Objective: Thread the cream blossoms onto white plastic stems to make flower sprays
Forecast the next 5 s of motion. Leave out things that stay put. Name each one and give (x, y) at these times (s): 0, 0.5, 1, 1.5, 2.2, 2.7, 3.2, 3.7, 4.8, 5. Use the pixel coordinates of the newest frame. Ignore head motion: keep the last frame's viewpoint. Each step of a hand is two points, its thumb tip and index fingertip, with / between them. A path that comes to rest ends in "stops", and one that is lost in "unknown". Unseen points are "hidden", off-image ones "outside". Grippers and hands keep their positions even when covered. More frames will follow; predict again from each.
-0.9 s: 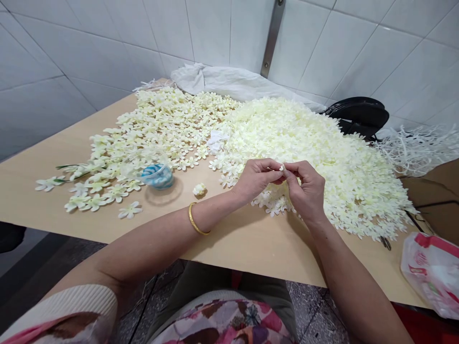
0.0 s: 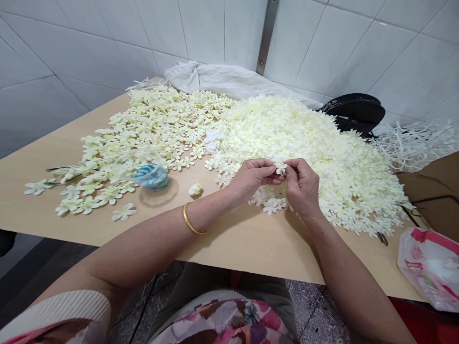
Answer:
small stack of cream blossoms: (281, 169) (281, 171) (292, 162) (282, 168) (306, 157) (285, 166) (270, 165) (275, 164) (274, 167) (276, 169)
left hand: (284, 167)/(278, 170) (283, 170)/(273, 171) (276, 170)/(275, 160) (286, 171)/(284, 174) (286, 166)/(278, 168) (289, 171)/(285, 176) (279, 166)/(271, 149) (280, 171)/(273, 155) (277, 163)/(269, 167) (278, 167)/(274, 169)
right hand: (288, 168)/(283, 169) (284, 169)/(280, 170) (299, 162)/(294, 163) (288, 170)/(281, 170) (309, 158)/(306, 157) (293, 161)/(290, 170) (298, 162)/(292, 161) (282, 172)/(281, 160) (283, 170)/(277, 168) (282, 171)/(274, 169)

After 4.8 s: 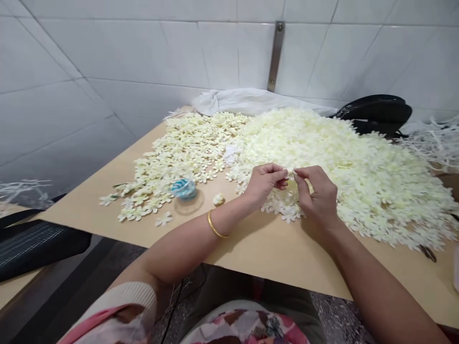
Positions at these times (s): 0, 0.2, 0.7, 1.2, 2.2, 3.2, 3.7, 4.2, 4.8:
small stack of cream blossoms: (290, 175) (292, 176) (294, 174) (294, 177) (294, 177) (303, 169) (290, 172) (298, 170) (313, 167)
left hand: (293, 171)/(286, 174) (294, 174)/(291, 177) (297, 177)/(297, 181) (294, 178)/(296, 181) (299, 173)/(293, 179) (287, 171)/(282, 171) (297, 176)/(288, 177) (306, 181)/(296, 185) (294, 175)/(290, 178)
right hand: (299, 177)/(293, 176) (299, 178)/(290, 177) (298, 177)/(291, 177) (299, 177)/(291, 180) (301, 178)/(293, 182) (312, 168)/(309, 171) (299, 180)/(290, 177) (296, 177)/(304, 161) (319, 164)/(313, 174)

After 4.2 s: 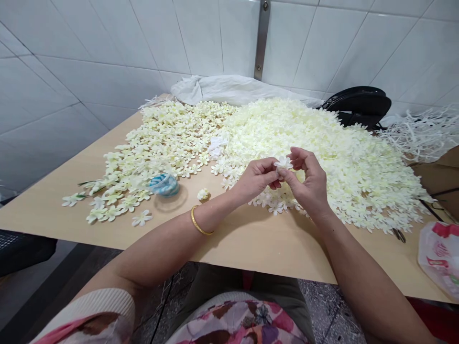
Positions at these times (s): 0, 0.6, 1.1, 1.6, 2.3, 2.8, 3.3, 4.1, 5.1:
small stack of cream blossoms: (283, 162) (298, 159) (302, 159) (278, 165) (282, 166) (294, 161) (300, 158) (279, 165) (292, 142)
left hand: (290, 174)/(281, 177) (280, 167)/(276, 171) (275, 165)/(273, 168) (280, 159)/(278, 169) (282, 163)/(279, 170) (275, 167)/(272, 167) (276, 165)/(273, 167) (269, 159)/(269, 163) (262, 148)/(260, 156)
right hand: (281, 170)/(288, 153) (304, 155)/(298, 166) (307, 159)/(303, 159) (285, 168)/(280, 170) (291, 167)/(288, 174) (300, 161)/(297, 167) (301, 158)/(299, 166) (286, 170)/(283, 167) (295, 147)/(292, 142)

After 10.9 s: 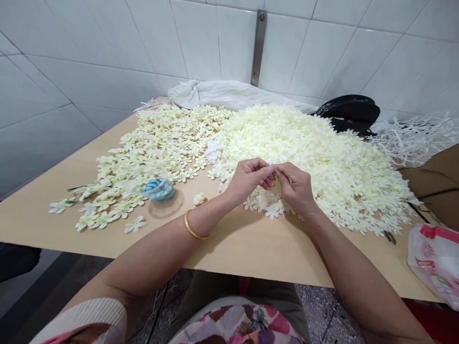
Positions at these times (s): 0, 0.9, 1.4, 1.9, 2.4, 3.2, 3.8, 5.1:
left hand: (277, 169)/(273, 173) (272, 167)/(269, 172) (271, 171)/(271, 174) (271, 174)/(271, 175) (271, 172)/(273, 174) (271, 173)/(271, 175) (269, 167)/(266, 168) (270, 162)/(269, 166)
right hand: (276, 172)/(267, 173) (277, 173)/(269, 175) (275, 173)/(270, 178) (277, 173)/(272, 179) (276, 173)/(270, 179) (275, 173)/(270, 181) (285, 165)/(280, 171) (282, 167)/(278, 173)

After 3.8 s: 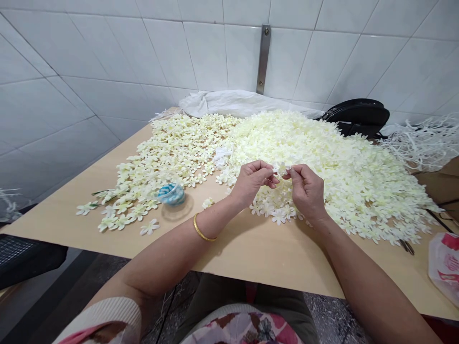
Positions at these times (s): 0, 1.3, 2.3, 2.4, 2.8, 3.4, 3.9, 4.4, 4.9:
left hand: (275, 172)/(272, 173) (276, 167)/(275, 171) (289, 177)/(280, 181) (289, 177)/(279, 181) (286, 176)/(278, 181) (279, 172)/(273, 178) (280, 175)/(275, 180) (278, 181)/(280, 185) (279, 181)/(280, 186)
right hand: (291, 170)/(286, 175) (288, 172)/(284, 178) (287, 171)/(287, 178) (289, 170)/(290, 178) (290, 170)/(292, 180) (295, 169)/(293, 173) (285, 176)/(277, 177) (284, 178)/(278, 181) (284, 178)/(277, 182)

